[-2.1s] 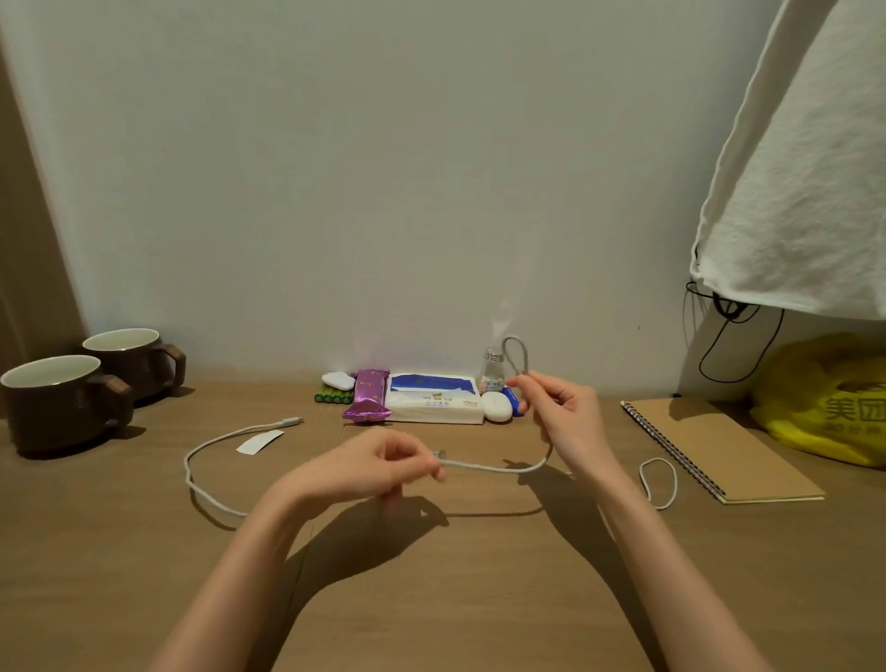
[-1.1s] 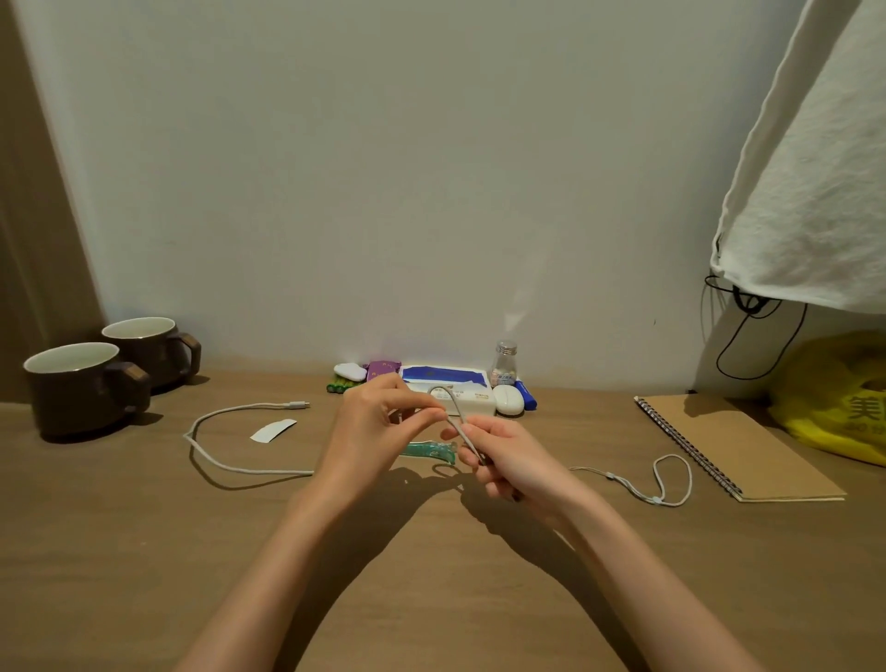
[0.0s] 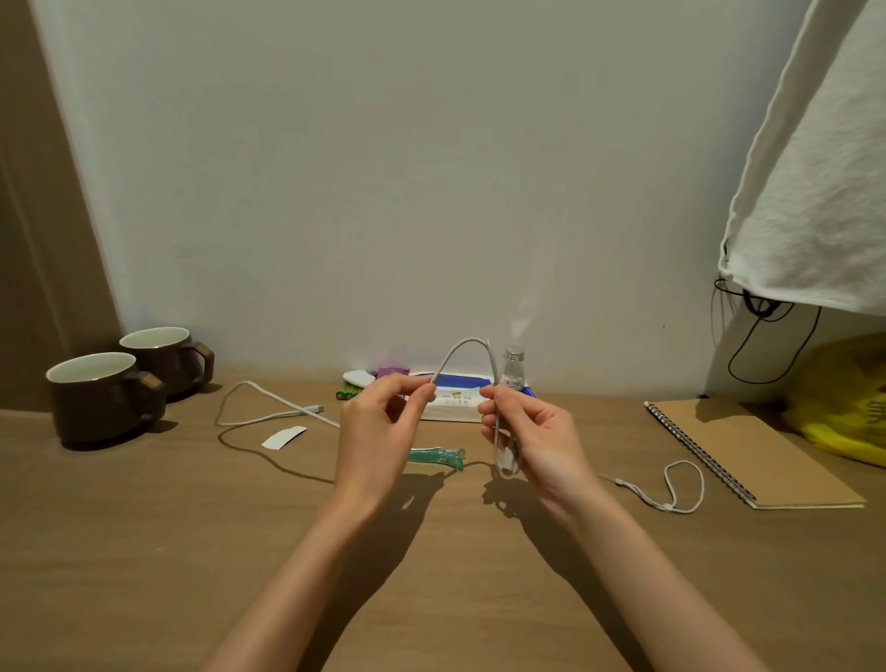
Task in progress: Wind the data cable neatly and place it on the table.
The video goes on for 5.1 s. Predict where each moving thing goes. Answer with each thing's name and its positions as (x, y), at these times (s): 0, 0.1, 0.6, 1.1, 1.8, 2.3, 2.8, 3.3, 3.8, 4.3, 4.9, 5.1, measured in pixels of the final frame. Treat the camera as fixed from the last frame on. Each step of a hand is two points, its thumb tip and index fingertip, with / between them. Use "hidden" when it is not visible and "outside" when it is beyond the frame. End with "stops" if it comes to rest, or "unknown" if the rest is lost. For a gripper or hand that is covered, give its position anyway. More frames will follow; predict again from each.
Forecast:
white data cable: (494, 395) (492, 389) (481, 398) (519, 391) (487, 403) (472, 416) (443, 426) (524, 375) (517, 389) (521, 400) (570, 377) (531, 394)
left hand: (429, 388)/(433, 376) (440, 396)/(444, 383) (470, 429)/(473, 413) (474, 430)/(470, 430) (426, 399)/(432, 389) (442, 414)/(447, 396) (410, 384)/(415, 367) (392, 362)/(396, 336) (466, 417)/(485, 397) (483, 436)/(503, 414) (477, 430)/(473, 426) (477, 429)/(472, 423)
right hand: (496, 387)/(478, 392) (491, 392)/(475, 394) (475, 407)/(467, 411) (522, 377)/(501, 377) (481, 405)/(467, 420) (462, 407)/(454, 425) (443, 424)/(411, 441) (520, 361)/(502, 366) (513, 375)/(492, 381) (512, 375)/(492, 392) (566, 359)/(548, 374) (518, 386)/(509, 404)

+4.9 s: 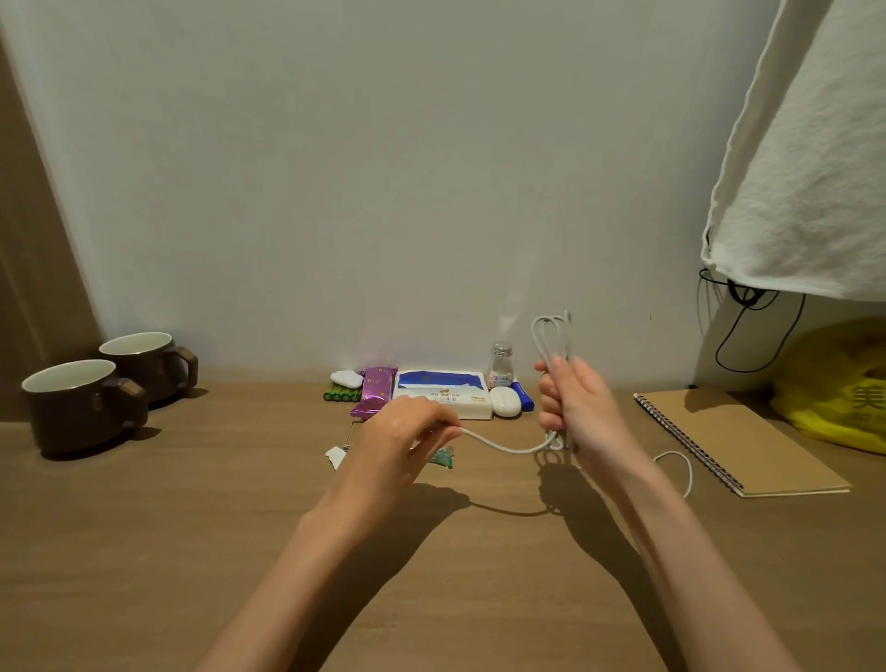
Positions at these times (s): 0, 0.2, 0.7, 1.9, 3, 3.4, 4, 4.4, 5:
white data cable: (554, 371) (515, 390) (475, 407) (467, 435) (450, 421) (439, 414) (456, 413) (468, 435) (509, 496)
white string loop: (680, 471) (680, 471) (680, 471) (680, 471) (680, 471) (611, 476) (530, 416) (526, 418) (524, 437)
left hand: (461, 427)/(458, 424) (461, 427)/(456, 421) (464, 428)/(463, 412) (453, 445)/(465, 433) (451, 429)/(438, 444) (439, 421)/(432, 447) (456, 421)/(456, 450) (467, 440)/(464, 461) (509, 502)/(497, 525)
right hand: (550, 354)/(532, 369) (502, 382)/(493, 400) (461, 408)/(450, 418) (474, 415)/(481, 414) (538, 387)/(532, 404) (618, 482)/(631, 478) (552, 369)/(547, 372) (549, 365)/(548, 363) (541, 363)/(542, 366)

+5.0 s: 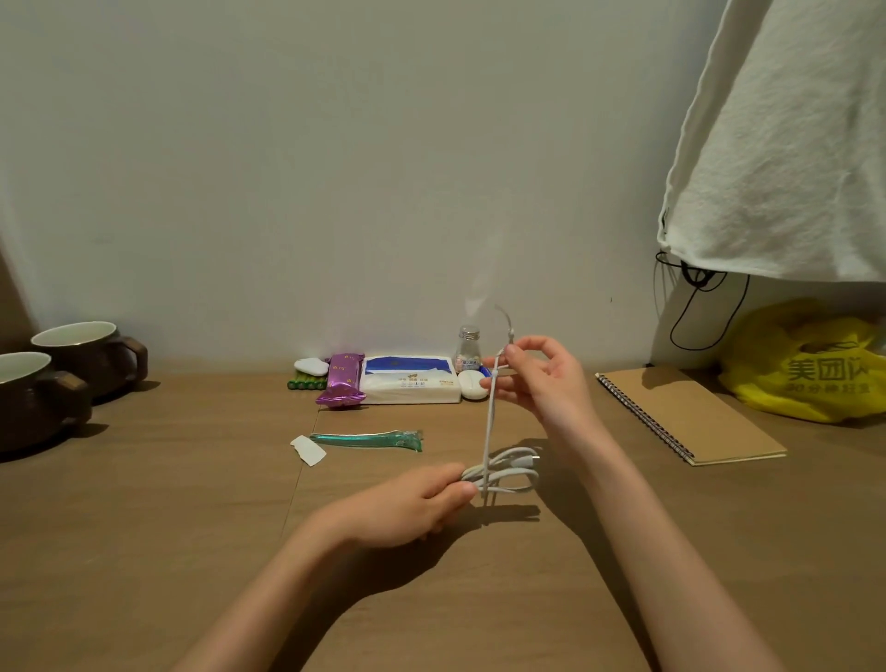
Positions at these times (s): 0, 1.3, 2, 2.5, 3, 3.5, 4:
white data cable: (478, 475) (353, 364) (360, 375) (332, 370) (391, 392) (351, 377) (306, 373)
white string loop: (490, 413) (379, 398) (402, 387) (398, 379) (391, 383) (381, 379) (372, 381)
left hand: (478, 481)/(466, 504) (361, 368)/(373, 391) (355, 363)/(363, 394) (368, 359)/(359, 386) (428, 396)/(423, 407) (387, 376)/(381, 389) (325, 368)/(328, 392)
right hand: (507, 343)/(508, 346) (431, 418)/(421, 436) (461, 396)/(452, 411) (460, 390)/(455, 395) (435, 395)/(431, 384) (441, 388)/(437, 382) (452, 392)/(448, 396)

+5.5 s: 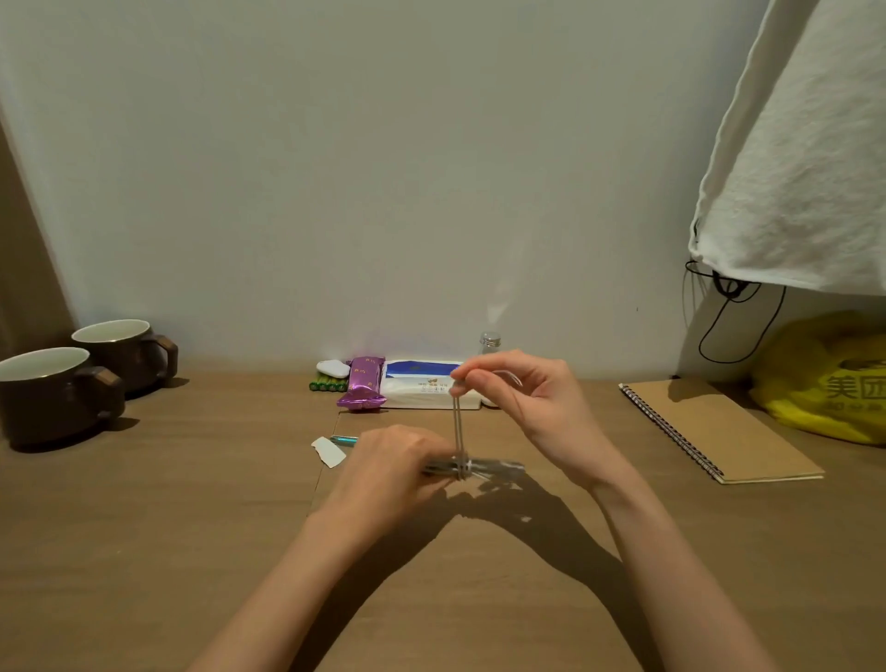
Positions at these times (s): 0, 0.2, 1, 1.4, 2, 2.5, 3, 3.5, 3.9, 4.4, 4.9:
white data cable: (460, 468) (482, 473) (410, 383) (395, 387) (444, 458) (439, 398) (442, 390) (439, 399) (429, 392) (424, 390) (435, 393)
white string loop: (458, 430) (482, 430) (434, 408) (424, 398) (456, 457) (439, 407) (434, 399) (439, 407) (428, 398) (427, 391) (438, 389)
left hand: (466, 463)/(462, 458) (505, 485)/(506, 476) (432, 387)/(440, 395) (413, 399)/(413, 419) (469, 476)/(470, 433) (455, 410)/(441, 381) (442, 394)/(462, 387) (454, 416)/(455, 392) (450, 397)/(461, 381) (446, 388)/(453, 377) (454, 391)/(469, 376)
right hand: (468, 373)/(453, 372) (493, 365)/(481, 365) (456, 422)/(452, 428) (470, 403)/(462, 402) (439, 427)/(431, 418) (451, 407)/(445, 398) (455, 404)/(446, 404) (458, 403)/(449, 416) (446, 392)/(443, 388) (437, 407)/(438, 379) (458, 392)/(448, 377)

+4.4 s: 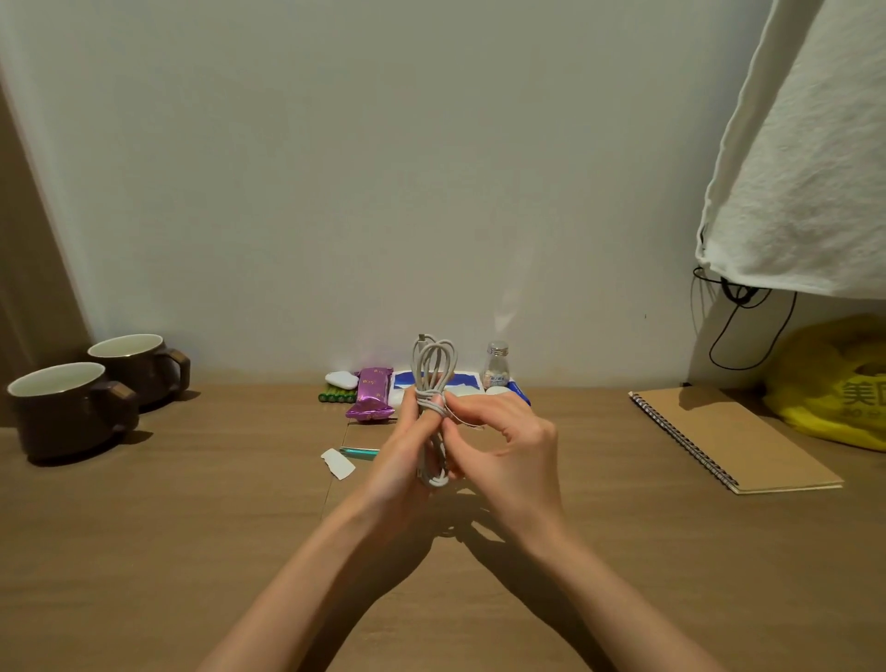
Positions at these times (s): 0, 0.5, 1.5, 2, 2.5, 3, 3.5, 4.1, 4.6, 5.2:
white data cable: (432, 402) (443, 404) (447, 407) (446, 401) (433, 393) (443, 394) (439, 413) (445, 438) (441, 419) (436, 424)
white string loop: (435, 403) (446, 400) (448, 404) (445, 415) (445, 396) (452, 399) (446, 421) (453, 437) (458, 419) (446, 425)
left hand: (454, 399)/(460, 389) (462, 402)/(477, 387) (442, 399)/(473, 425) (437, 401)/(452, 419) (422, 386)/(430, 390) (434, 388)/(446, 376) (432, 410)/(430, 405) (442, 434)/(441, 422) (413, 429)/(418, 408) (416, 420)/(419, 422)
right hand: (445, 418)/(446, 390) (466, 403)/(456, 388) (453, 410)/(454, 397) (455, 410)/(448, 406) (460, 401)/(446, 394) (464, 399)/(456, 394) (448, 438)/(447, 395) (464, 431)/(454, 414) (470, 419)/(464, 406) (457, 426)/(453, 416)

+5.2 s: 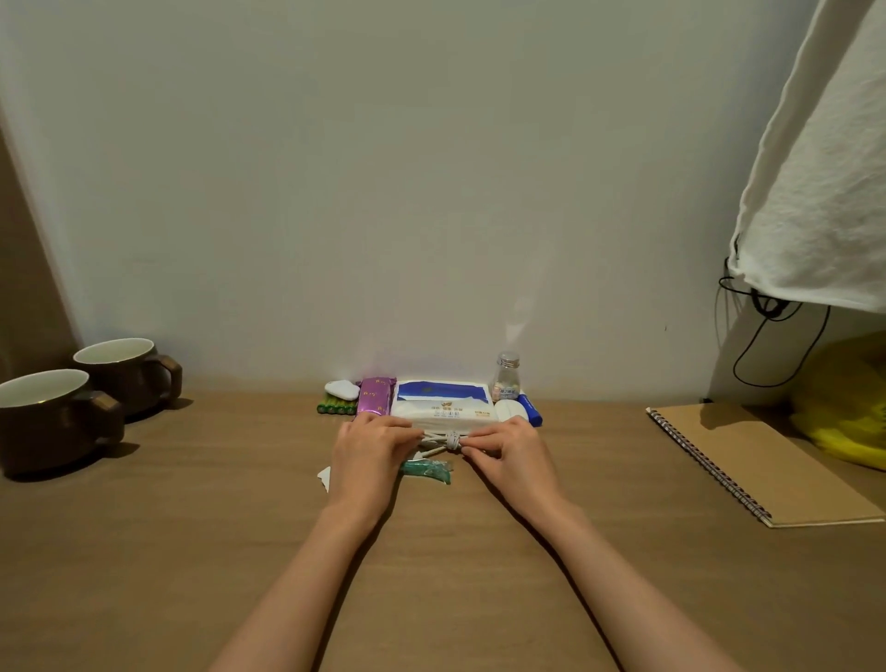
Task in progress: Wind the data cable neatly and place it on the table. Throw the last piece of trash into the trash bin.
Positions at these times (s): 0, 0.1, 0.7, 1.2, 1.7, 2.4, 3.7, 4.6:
white data cable: (442, 442) (442, 441) (421, 444) (436, 439) stops
green toothbrush in clear wrapper: (419, 470) (419, 470) (419, 470) (440, 482) (443, 461) (432, 464) stops
white paper scrap: (324, 477) (324, 477) (324, 477) (324, 477) (324, 477) (324, 477) (280, 539) hidden
left hand: (420, 437)/(423, 439) (420, 437)/(422, 433) (387, 437)/(400, 423) (417, 471)/(415, 451) (405, 450)/(407, 446) (344, 464)/(337, 431) (309, 540)/(309, 533) unknown
right hand: (464, 444)/(460, 433) (463, 443)/(460, 432) (440, 460)/(440, 437) (474, 473)/(467, 455) (480, 457)/(483, 451) (441, 465)/(442, 452) (397, 481)/(390, 460) outside

